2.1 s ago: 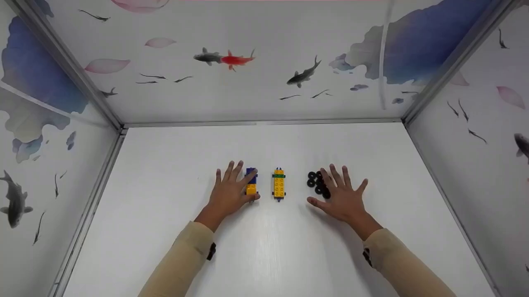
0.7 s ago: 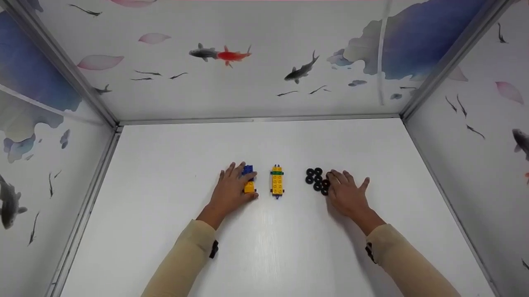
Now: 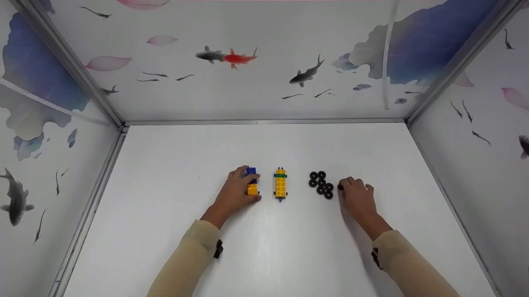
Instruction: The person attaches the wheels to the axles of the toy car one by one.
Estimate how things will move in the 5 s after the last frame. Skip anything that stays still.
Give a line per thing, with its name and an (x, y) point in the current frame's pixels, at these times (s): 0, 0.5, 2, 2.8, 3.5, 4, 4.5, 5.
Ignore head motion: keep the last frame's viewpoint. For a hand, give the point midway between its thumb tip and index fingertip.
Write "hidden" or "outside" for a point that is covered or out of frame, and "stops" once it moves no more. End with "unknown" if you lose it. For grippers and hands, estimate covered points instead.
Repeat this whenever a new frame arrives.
blue and yellow toy car: (252, 182) (254, 180) (261, 182) (263, 184) (266, 186) stops
black toy wheel: (341, 187) (341, 185) (306, 178) (285, 174) (275, 176) stops
right hand: (345, 188) (345, 185) (308, 180) (286, 176) (277, 178) stops

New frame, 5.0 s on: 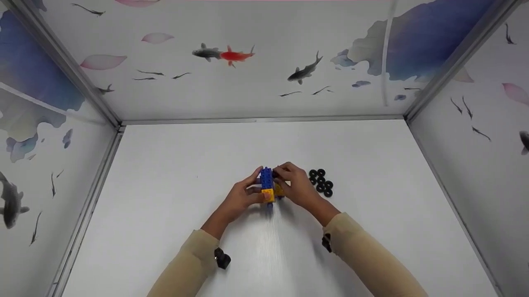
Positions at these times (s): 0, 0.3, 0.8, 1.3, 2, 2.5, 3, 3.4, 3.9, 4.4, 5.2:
black toy wheel: (274, 174) (274, 174) (268, 174) (265, 172) (262, 172) (263, 173) (264, 173) (265, 172) (266, 172) (268, 170) (269, 169)
black toy wheel: (328, 185) (328, 185) hidden hidden (329, 186) (331, 186) (333, 185) (321, 183) (300, 185) (282, 189) (276, 188)
left hand: (270, 181) (270, 179) (268, 182) (266, 185) (264, 186) (265, 188) (265, 191) (266, 189) stops
right hand: (277, 176) (282, 177) (304, 183) (323, 186) (334, 186) (334, 189) (333, 185) (321, 185) (301, 188) (282, 192) (278, 190)

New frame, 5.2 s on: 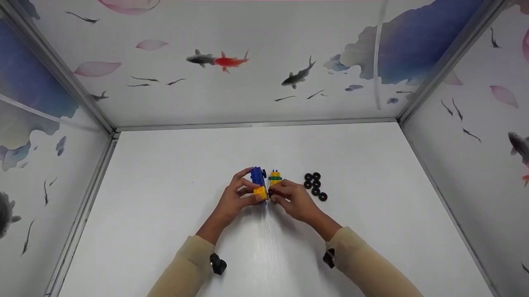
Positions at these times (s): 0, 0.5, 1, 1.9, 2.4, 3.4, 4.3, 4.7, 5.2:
black toy wheel: (264, 173) (265, 173) (268, 173) hidden hidden hidden (259, 201) (259, 198) hidden
black toy wheel: (271, 192) (270, 191) (272, 191) (274, 200) (273, 201) (254, 191) (252, 182) (251, 179) (256, 176)
left hand: (265, 192) (266, 191) (269, 192) (266, 181) (267, 183) (254, 174) (263, 176) (265, 174) (269, 175)
right hand: (273, 194) (271, 194) (273, 194) (271, 171) (270, 171) (276, 182) (267, 193) stops

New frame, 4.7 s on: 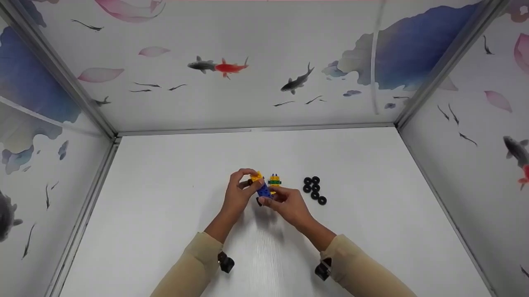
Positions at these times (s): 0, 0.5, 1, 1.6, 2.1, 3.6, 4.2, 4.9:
black toy wheel: (322, 200) (322, 200) (322, 200) (322, 200) (322, 200) (297, 187) (280, 182) (272, 180)
right hand: (266, 195) (268, 193) (267, 197) (291, 197) (321, 195) (298, 189) (281, 184) (275, 182)

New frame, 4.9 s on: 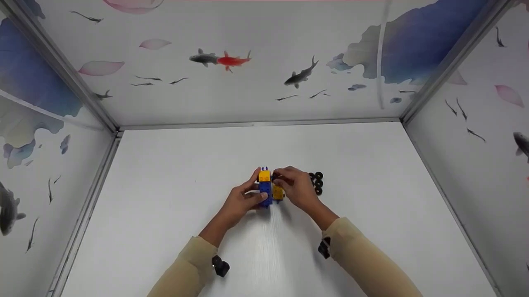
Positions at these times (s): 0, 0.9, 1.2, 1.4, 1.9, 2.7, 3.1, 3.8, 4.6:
black toy wheel: (275, 176) (275, 176) (276, 177) (276, 176) (278, 176) (273, 177) (272, 177) (266, 177) (264, 177)
right hand: (278, 177) (278, 177) (278, 177) (278, 177) (280, 178) (295, 180) (316, 178) (327, 181) (326, 181)

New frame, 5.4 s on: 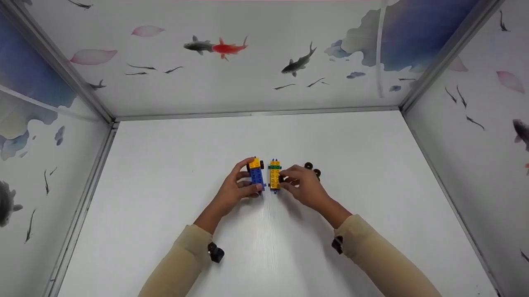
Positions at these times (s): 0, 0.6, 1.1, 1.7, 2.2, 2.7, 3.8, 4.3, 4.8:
black toy wheel: (282, 178) (271, 182) (271, 184) (271, 185) (271, 184) (270, 184) (270, 186) (270, 188) (264, 188)
right hand: (283, 181) (273, 184) (274, 184) (274, 184) (273, 184) (272, 185) (274, 182) (269, 164) (265, 163)

